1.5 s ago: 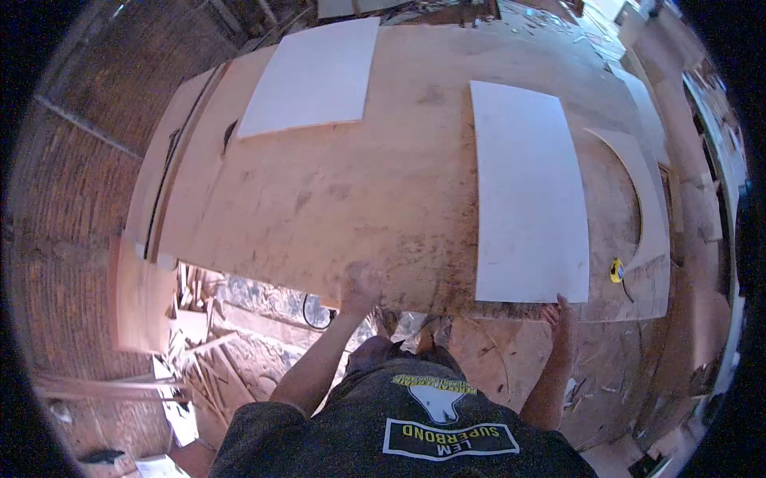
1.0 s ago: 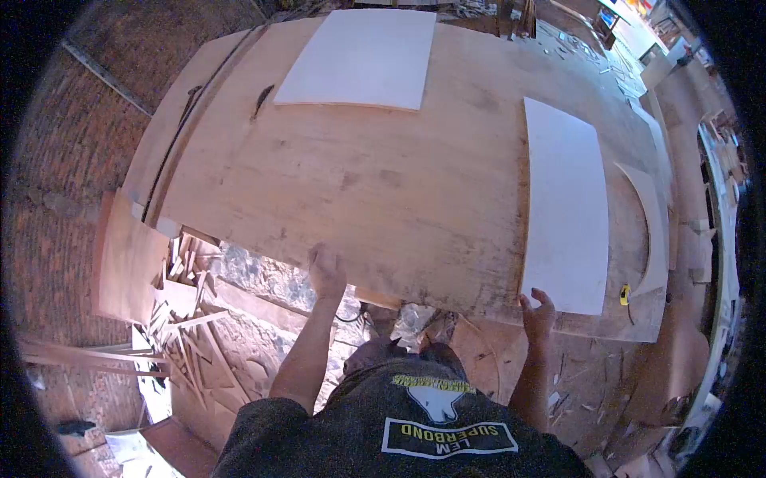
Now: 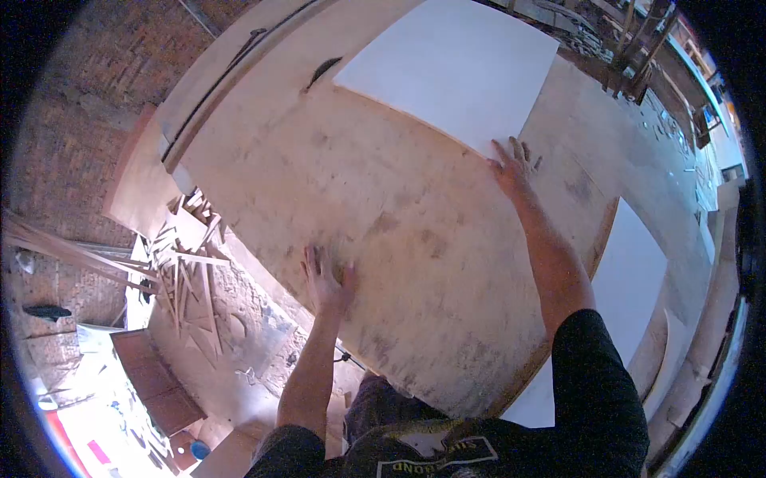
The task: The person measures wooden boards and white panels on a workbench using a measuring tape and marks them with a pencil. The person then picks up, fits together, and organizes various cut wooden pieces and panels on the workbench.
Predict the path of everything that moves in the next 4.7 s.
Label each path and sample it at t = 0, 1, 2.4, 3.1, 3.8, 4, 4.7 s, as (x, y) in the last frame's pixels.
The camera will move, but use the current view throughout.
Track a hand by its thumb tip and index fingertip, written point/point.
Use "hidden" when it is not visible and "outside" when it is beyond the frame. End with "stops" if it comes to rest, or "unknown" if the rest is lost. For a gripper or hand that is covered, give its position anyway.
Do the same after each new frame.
wide white panel: (455, 66) (491, 77) (400, 261) (343, 282) (261, 293) (246, 286) (220, 234)
left hand: (349, 265)/(322, 244) (420, 95)/(403, 91) (268, 334)/(255, 332) (253, 370)/(273, 374) (178, 350)/(192, 348) (160, 343)/(170, 339) (148, 299)/(159, 299)
right hand: (490, 163)/(497, 141) (572, 156)/(580, 144) (433, 426)/(445, 420) (329, 434)/(329, 424) (284, 393)/(322, 379) (265, 376)/(300, 367) (226, 296)/(248, 277)

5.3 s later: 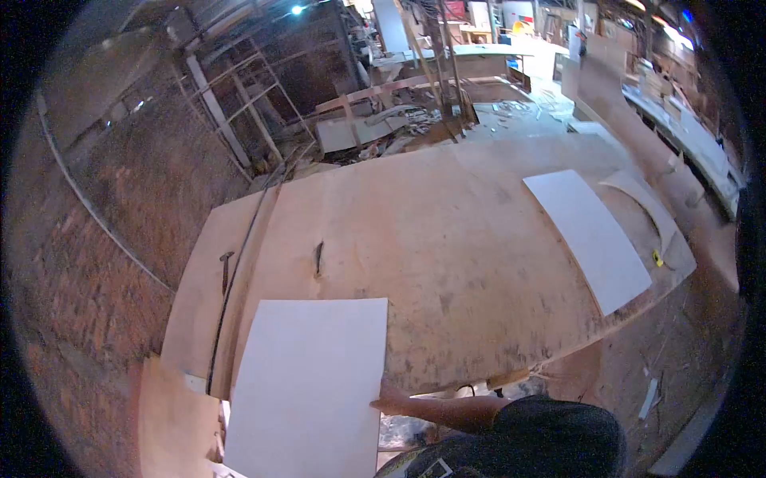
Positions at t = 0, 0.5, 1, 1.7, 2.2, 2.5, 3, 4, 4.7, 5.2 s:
wide white panel: (311, 385) (304, 395) (300, 400) (291, 399) (289, 384) (288, 381) (290, 372) (292, 360) (296, 356) (281, 368)
left hand: (293, 459)/(300, 458) outside outside (292, 474)/(303, 474) (293, 460)/(304, 462) (288, 456)/(299, 460) (288, 452)/(299, 454) (286, 438)/(297, 437) (287, 431)/(298, 430) (268, 436)/(258, 442)
right hand: (371, 403)/(374, 383) (371, 401)/(381, 387) (374, 401)/(382, 379) (368, 390)/(369, 366) (350, 373)/(359, 347) (348, 372)/(357, 345) (346, 367)/(352, 348) (344, 350)/(351, 328) (348, 342)/(357, 320) (356, 365)/(363, 345)

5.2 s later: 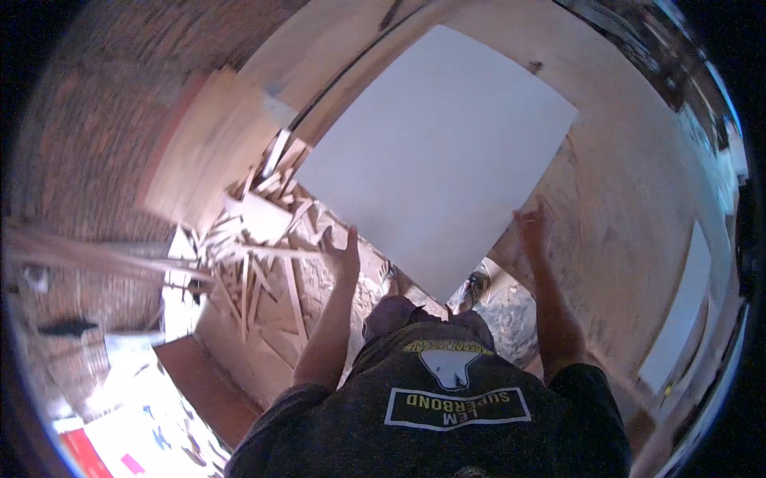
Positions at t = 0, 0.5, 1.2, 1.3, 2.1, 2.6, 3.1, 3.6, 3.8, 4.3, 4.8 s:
wide white panel: (433, 155) (439, 147) (453, 144) (455, 141) (478, 120) (486, 108) (489, 94) (494, 83) (498, 79) (505, 71) (506, 64)
left hand: (357, 229)/(333, 227) (340, 235)/(343, 187) (346, 221)/(352, 184) (348, 219)/(354, 181) (368, 192)/(376, 155) (381, 175)/(389, 139) (394, 159)/(401, 124) (401, 147)/(409, 113) (406, 142)/(413, 108) (419, 128)/(425, 95) (429, 115)/(436, 85)
right hand: (511, 214)/(530, 200) (433, 308)/(456, 286) (439, 299)/(461, 283) (442, 296)/(463, 280) (467, 269)/(487, 251) (482, 251)/(502, 233) (492, 231)/(512, 216) (503, 218)/(521, 202) (508, 210)/(526, 194) (519, 195)/(535, 178) (529, 178)/(543, 162)

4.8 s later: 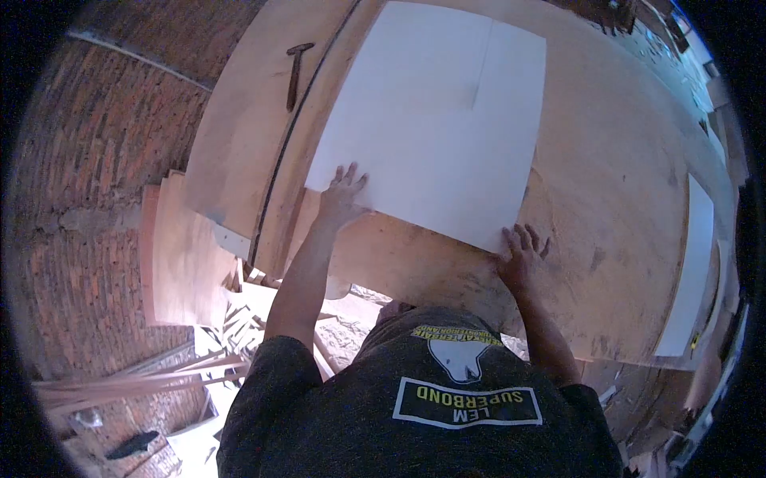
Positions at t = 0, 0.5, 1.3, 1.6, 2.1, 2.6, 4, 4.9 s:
wide white panel: (437, 117) (448, 105) (457, 80) (460, 74) (463, 67) (464, 66) (438, 43) (448, 7)
narrow white panel offcut: hidden hidden hidden hidden hidden hidden (517, 70) (540, 54)
left hand: (371, 214)/(366, 174) (377, 198)/(372, 157) (385, 168)/(381, 129) (390, 157)/(385, 120) (396, 142)/(390, 107) (402, 127)/(395, 92) (407, 108)/(399, 74) (415, 61)/(412, 36)
right hand: (496, 255)/(507, 232) (505, 239)/(515, 213) (515, 207)/(523, 183) (518, 197)/(526, 172) (524, 183)/(529, 159) (527, 164)/(533, 141) (530, 141)/(535, 119) (565, 137)/(572, 118)

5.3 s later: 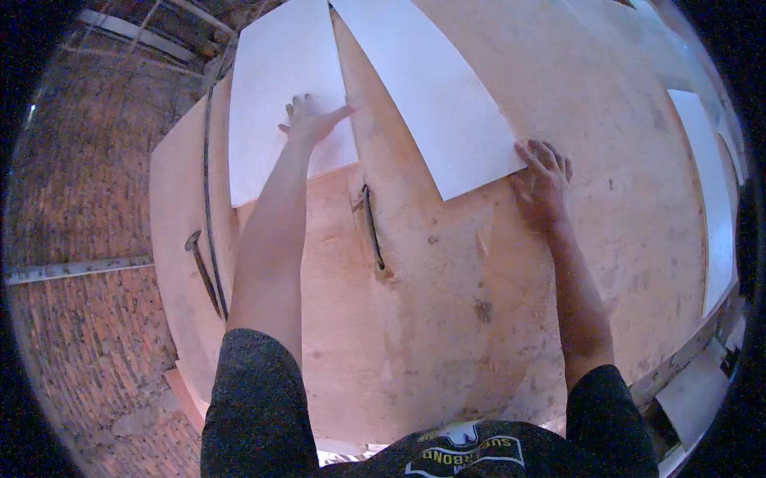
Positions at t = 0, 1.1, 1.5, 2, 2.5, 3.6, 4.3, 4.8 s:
wide white panel: (287, 98) (217, 86) (189, 168) outside outside outside outside outside
narrow white panel offcut: (431, 93) (433, 85) (429, 79) (425, 60) stops
left hand: (351, 114)/(302, 96) (205, 94)/(195, 95) (150, 237)/(138, 230) outside outside outside outside/(455, 460) outside/(555, 463)
right hand: (521, 179)/(522, 146) (519, 180)/(522, 144) (520, 181)/(525, 145) (504, 258)/(523, 231) outside unknown

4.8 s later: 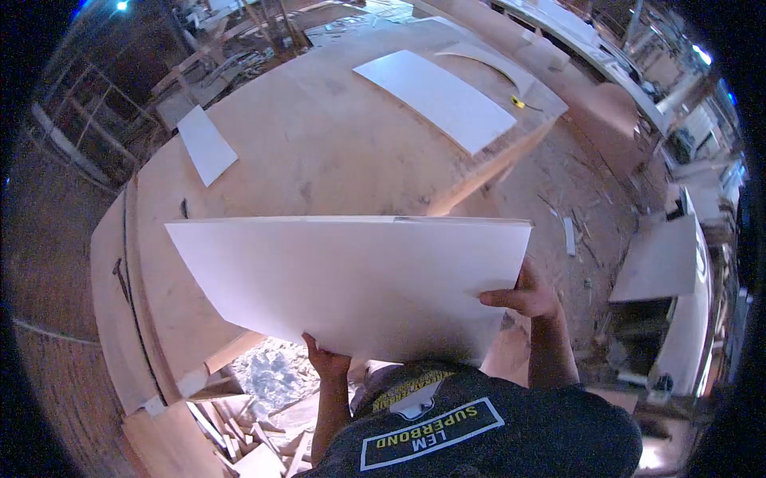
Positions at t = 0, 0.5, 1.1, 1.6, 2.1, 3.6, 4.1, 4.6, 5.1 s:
wide white panel: (353, 284) (394, 196) (370, 159) (385, 145) (392, 133) (406, 105) stops
long white panel: (439, 96) (439, 96) (439, 96) (439, 96) (439, 96) (445, 121) (433, 111) (420, 89) (405, 64)
left hand: (304, 332)/(323, 312) (344, 199)/(337, 199) (314, 159)/(315, 163) (322, 163)/(316, 165) (334, 145)/(329, 149) (482, 154)/(465, 138) (480, 157)/(466, 140) (490, 129)/(464, 116) (488, 98)/(464, 72)
right hand: (485, 295)/(480, 249) (485, 207)/(475, 209) (456, 180)/(451, 184) (454, 183)/(448, 196) (448, 167)/(449, 181) (500, 115)/(505, 111) (497, 110)/(499, 108) (516, 87)/(495, 66) (484, 48)/(469, 30)

